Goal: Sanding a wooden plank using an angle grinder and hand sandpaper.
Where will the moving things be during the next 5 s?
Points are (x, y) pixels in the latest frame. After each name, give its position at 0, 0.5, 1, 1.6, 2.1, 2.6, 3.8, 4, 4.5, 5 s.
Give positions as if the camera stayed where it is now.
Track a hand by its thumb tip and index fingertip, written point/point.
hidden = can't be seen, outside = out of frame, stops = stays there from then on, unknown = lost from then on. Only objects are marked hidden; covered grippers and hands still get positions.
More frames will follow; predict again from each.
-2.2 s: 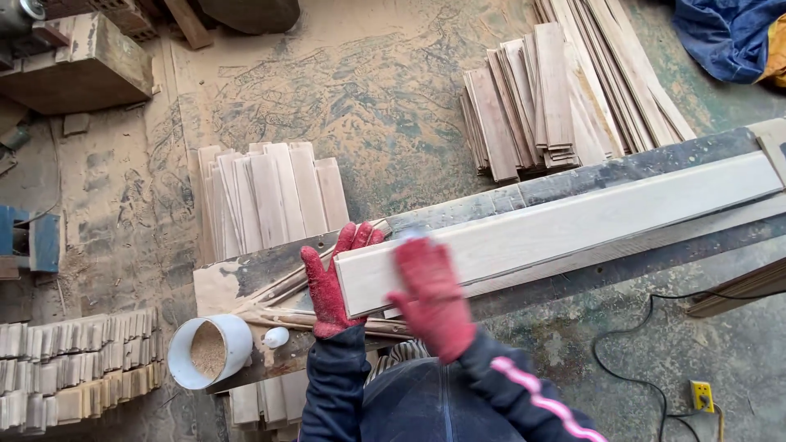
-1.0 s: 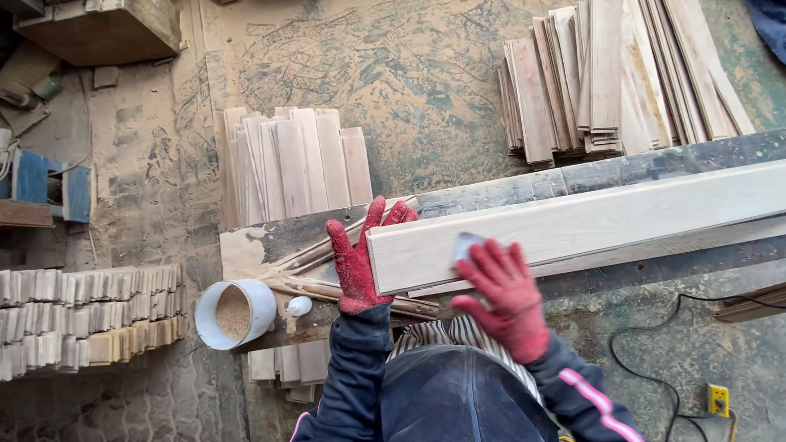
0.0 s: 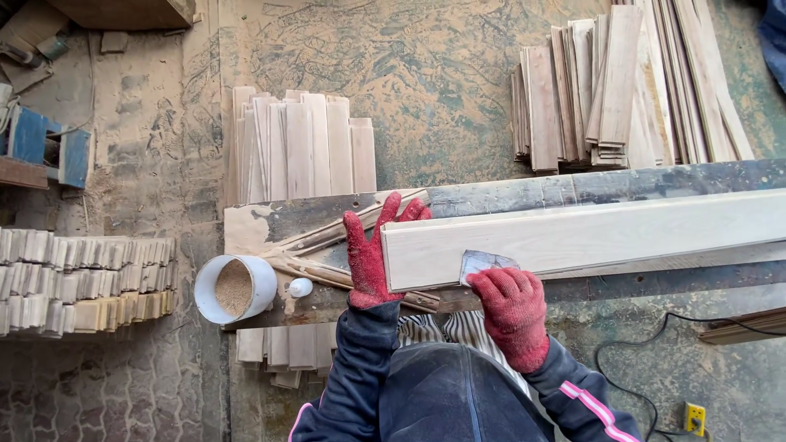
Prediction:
long pale wooden plank: (617, 233) (620, 237) (622, 237) (622, 239) (623, 225) (621, 227) (645, 228) (648, 231) (639, 233) (631, 232)
gray-blue sandpaper piece: (486, 269) (486, 273) (469, 274) (414, 279) (428, 254) (446, 258) (437, 239) (438, 229) (401, 231) (402, 232)
left hand: (345, 215)/(396, 198) (350, 221)/(401, 199) (352, 219)/(403, 198) (351, 218)/(402, 194) (347, 211)/(396, 188) (348, 217)/(398, 199) (351, 208)/(400, 196) (353, 212)/(403, 200) (353, 230)/(391, 212) (348, 230)/(401, 210)
right hand: (472, 288)/(466, 276) (478, 290)/(472, 278) (459, 292)/(457, 279) (409, 304)/(400, 286) (415, 265)/(409, 260) (437, 276)/(428, 269) (399, 306)/(427, 237) (413, 282)/(431, 226) (370, 300)/(393, 233) (375, 299)/(392, 233)

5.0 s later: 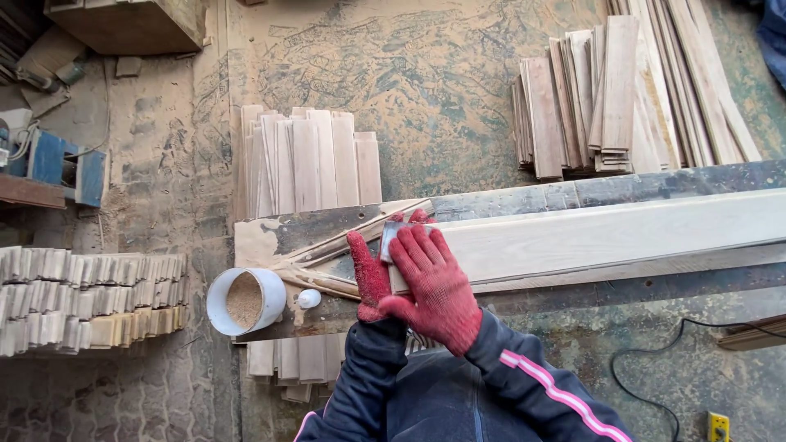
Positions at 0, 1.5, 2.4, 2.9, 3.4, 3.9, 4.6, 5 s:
long pale wooden plank: (625, 235) (630, 231) (610, 230) (616, 233) (631, 231) (656, 233) stops
gray-blue sandpaper piece: (400, 241) (445, 276) (433, 280) (420, 274) (520, 236) (565, 229) (558, 234) (580, 254)
right hand: (375, 307)/(391, 242) (431, 288)/(421, 277) (431, 301)/(420, 277) (408, 286)/(410, 277) (477, 272)/(503, 228) (544, 257)/(554, 226) (522, 263)/(535, 228) (556, 280)/(577, 245)

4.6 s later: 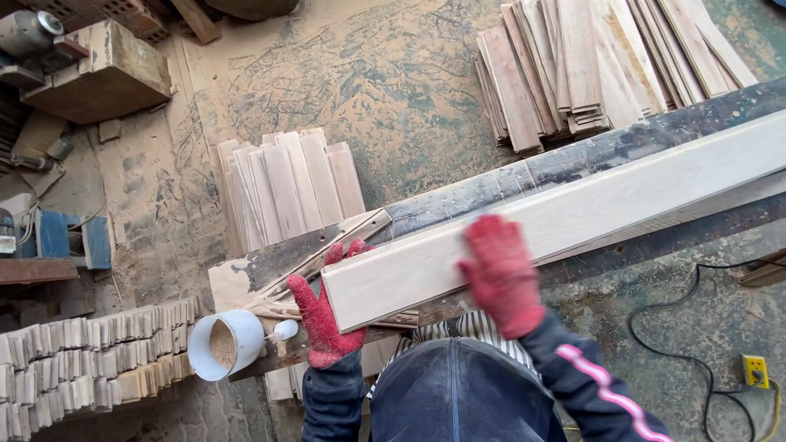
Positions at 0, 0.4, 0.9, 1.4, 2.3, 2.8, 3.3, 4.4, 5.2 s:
long pale wooden plank: (583, 207) (579, 211) (586, 209) (588, 208) (584, 209) (578, 213) (565, 219) (535, 229) (527, 234)
gray-blue sandpaper piece: (485, 230) (512, 244) (549, 240) (590, 225) (595, 217) (546, 209) (515, 213) (469, 235) (372, 268)
right hand: (455, 265)/(462, 227) (496, 274)/(506, 237) (528, 268)/(537, 233) (569, 246)/(581, 225) (582, 230)/(588, 214) (537, 225)/(540, 208) (497, 240)/(503, 220) (437, 277)/(456, 239) (336, 338)/(351, 282)

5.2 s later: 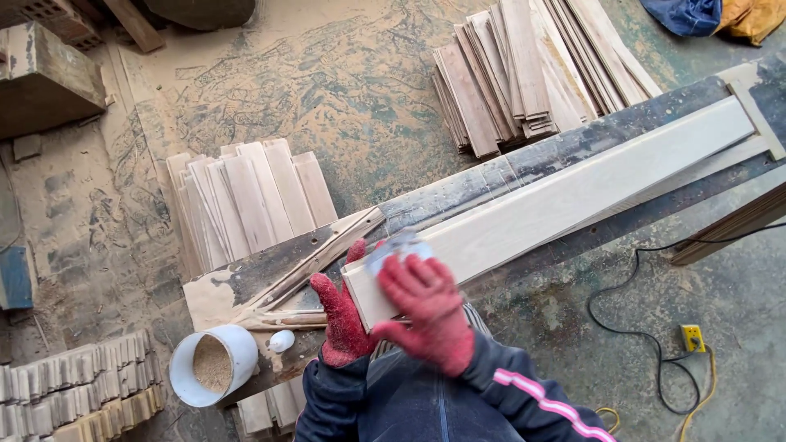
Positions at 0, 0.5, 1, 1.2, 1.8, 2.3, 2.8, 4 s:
long pale wooden plank: (551, 206) (548, 202) (546, 200) (550, 196) (550, 200) (572, 202) hidden (547, 198)
gray-blue sandpaper piece: (399, 255) (400, 271) (405, 272) (462, 247) (492, 232) (513, 219) (590, 181) (542, 180)
left hand: (314, 288)/(361, 244) (304, 278)/(358, 240) (301, 272)/(356, 237) (300, 271)/(355, 238) (301, 275)/(358, 237) (308, 280)/(364, 234) unknown
right hand: (370, 330)/(378, 272) (379, 351)/(379, 291) (380, 353)/(387, 295) (447, 297)/(452, 261) (450, 281)/(464, 240) (486, 250)/(479, 229) (561, 259)/(561, 194) (536, 244)/(522, 188)

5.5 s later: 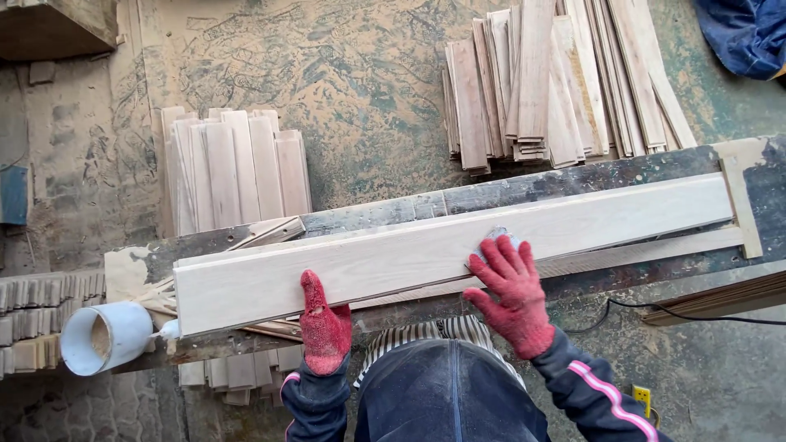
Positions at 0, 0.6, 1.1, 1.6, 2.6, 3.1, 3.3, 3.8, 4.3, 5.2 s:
long pale wooden plank: (457, 247) (456, 246) (458, 245) (466, 253) (460, 252) (475, 254) stops
gray-blue sandpaper piece: (495, 248) (453, 243) (450, 239) (474, 249) (391, 261) (456, 257) (441, 257) (403, 262) (420, 264) (376, 254)
left hand: (338, 303)/(306, 274) (338, 302)/(303, 268) (341, 301)/(308, 271) (343, 301)/(304, 290) (288, 302)/(316, 280) (285, 326)/(258, 303) (288, 321)/(265, 296) (289, 323)/(271, 302) (288, 322)/(266, 299) (283, 322)/(258, 300)
right hand: (460, 292)/(463, 258) (407, 307)/(416, 263) (407, 300)/(414, 261) (417, 308)/(428, 270) (385, 295)/(369, 282) (421, 316)/(435, 276) (393, 318)/(415, 276) (367, 318)/(383, 285) (383, 316)/(402, 284) (364, 314)/(372, 278)

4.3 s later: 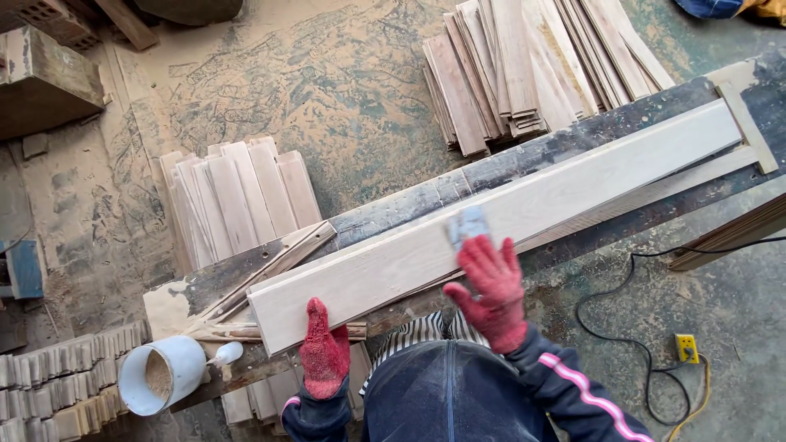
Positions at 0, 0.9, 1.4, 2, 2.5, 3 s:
gray-blue sandpaper piece: (468, 228) (423, 229) (339, 265) (380, 225) (387, 243) (415, 232)
left hand: (338, 323)/(315, 302) (333, 324)/(309, 304) (320, 318)/(318, 304) (338, 324)/(316, 301) (334, 314)/(309, 293) (311, 299)/(299, 279)
right hand: (441, 286)/(455, 250) (422, 289)/(424, 251) (356, 336)/(355, 282) (385, 287)/(384, 244) (389, 298)/(395, 260) (407, 299)/(416, 255)

